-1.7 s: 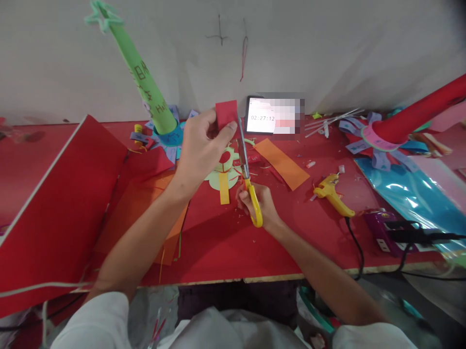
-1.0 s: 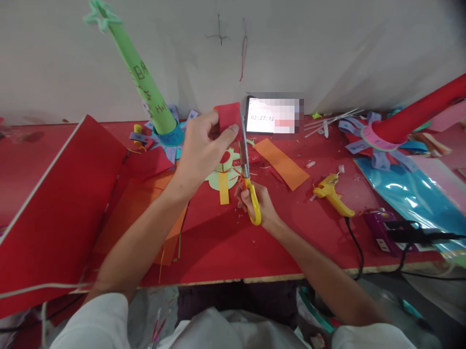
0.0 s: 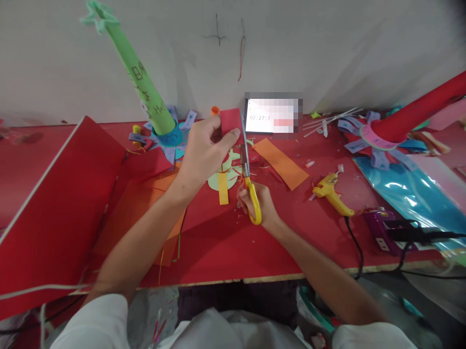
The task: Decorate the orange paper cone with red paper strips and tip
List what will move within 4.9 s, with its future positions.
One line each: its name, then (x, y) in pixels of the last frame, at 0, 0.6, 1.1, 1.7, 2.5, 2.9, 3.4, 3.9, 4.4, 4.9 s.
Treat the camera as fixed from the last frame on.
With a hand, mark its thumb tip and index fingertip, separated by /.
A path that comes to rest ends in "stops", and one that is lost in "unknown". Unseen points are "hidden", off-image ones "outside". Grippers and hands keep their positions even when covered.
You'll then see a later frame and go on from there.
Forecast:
small red paper piece: (230, 121) (232, 123) (230, 121) (228, 116) (216, 126) (210, 131) (216, 174) (225, 183) (227, 183) (230, 186)
scissors with yellow and red handles: (247, 177) (248, 177) (250, 177) (252, 177) (252, 176) (267, 171) (280, 188) (276, 193) stops
left hand: (244, 130)/(230, 142) (242, 135)/(231, 141) (244, 132)/(232, 139) (244, 126)/(232, 131) unknown
right hand: (237, 188)/(242, 201) (239, 188)/(240, 201) (238, 188)/(242, 201) (241, 186)/(244, 199) (241, 184)/(244, 198) (263, 181)/(278, 190) (291, 197)/(301, 196) (236, 174)/(234, 179) (232, 181)/(233, 186) (229, 183)/(235, 191)

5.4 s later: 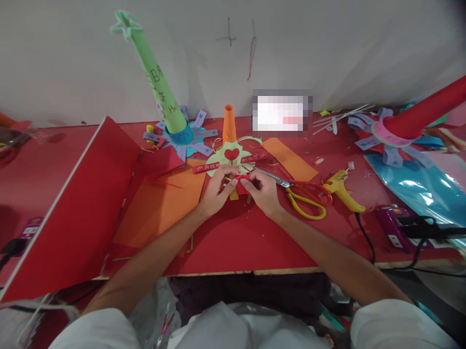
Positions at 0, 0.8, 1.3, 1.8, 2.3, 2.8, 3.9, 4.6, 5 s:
small red paper piece: (241, 181) (243, 188) (235, 196) (238, 193) (245, 194) (242, 205) (242, 187) stops
left hand: (238, 180)/(239, 176) (236, 180)/(232, 181) (233, 183)/(232, 183) (227, 178)/(228, 183) (233, 182)/(235, 192) (234, 191)/(231, 199) (242, 187)/(242, 174) (238, 180)/(232, 181) (238, 184)/(241, 182)
right hand: (240, 178)/(250, 188) (247, 177)/(237, 176) (244, 186)/(239, 185) (247, 184)/(242, 185) (250, 186)/(245, 184) (247, 193)/(244, 196) (242, 187)/(250, 186) (240, 183)/(240, 174) (241, 181)/(242, 179)

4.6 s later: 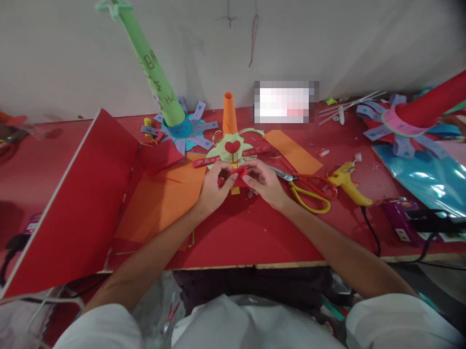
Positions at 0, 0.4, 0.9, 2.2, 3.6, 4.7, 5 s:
small red paper piece: (240, 175) (243, 177) (244, 179) (244, 181) stops
left hand: (239, 173)/(233, 175) (239, 177)/(242, 176) stops
right hand: (241, 176)/(241, 168) (242, 175)/(243, 172) (241, 179)/(241, 171) (245, 187)/(236, 163) (249, 179)/(244, 179) stops

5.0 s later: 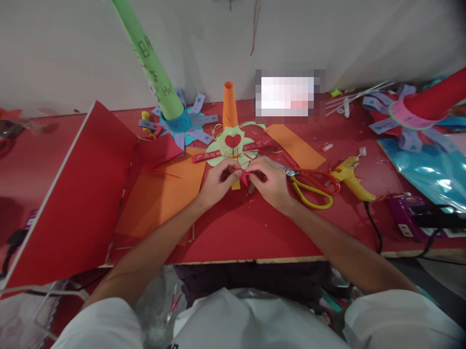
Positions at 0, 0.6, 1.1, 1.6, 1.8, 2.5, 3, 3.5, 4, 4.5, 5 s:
right hand: (251, 172)/(246, 175) (249, 173)/(245, 177) (248, 171)/(243, 165) (248, 170)/(246, 174) (246, 171)/(246, 173) (246, 175)/(242, 173) (242, 175)/(242, 173) (242, 174)/(243, 174) (243, 173)/(243, 174) (246, 169)/(244, 174) (243, 173)/(242, 171)

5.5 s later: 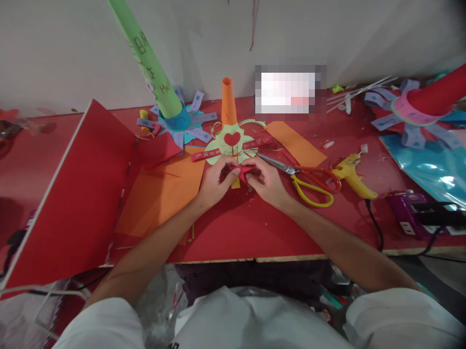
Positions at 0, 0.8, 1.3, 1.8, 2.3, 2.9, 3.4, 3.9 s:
small red paper piece: (245, 172) (246, 165) (236, 163) (231, 158) (243, 170) stops
yellow hot glue gun: (349, 171) (349, 171) (349, 171) (349, 169) (361, 166) (325, 164) (279, 162) (288, 158)
left hand: (241, 169)/(237, 169) (242, 168)/(231, 177) (232, 159)/(224, 171) (231, 156)/(225, 162) (234, 167)/(233, 173) stops
right hand: (245, 175)/(240, 169) (251, 164)/(245, 151) (269, 169)/(261, 161) (350, 183)/(357, 172) (359, 183)/(375, 168) (312, 174)/(315, 175) (270, 185)/(264, 174) (273, 176)/(271, 171)

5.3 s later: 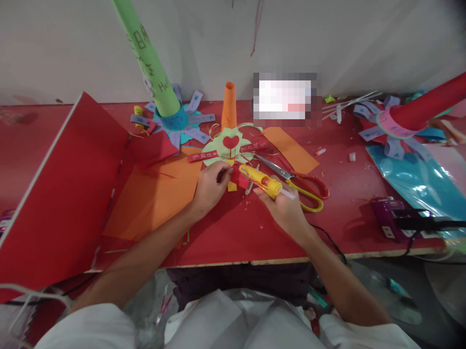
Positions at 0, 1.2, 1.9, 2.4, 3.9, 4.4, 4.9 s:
small red paper piece: (239, 177) (240, 174) (240, 173) (239, 173) (242, 169) stops
yellow hot glue gun: (264, 182) (293, 185) (347, 182) stops
left hand: (232, 169)/(231, 175) (230, 169)/(230, 174) (230, 167)/(230, 172) (234, 165)/(230, 173) (236, 172)/(238, 168) (238, 175)/(243, 171) (238, 175)/(242, 170)
right hand: (255, 187)/(259, 191) (279, 192)/(279, 193) (350, 189)/(355, 176) (249, 162)/(247, 159) (243, 166)/(242, 169) (243, 167)/(242, 170) (244, 169)/(237, 165)

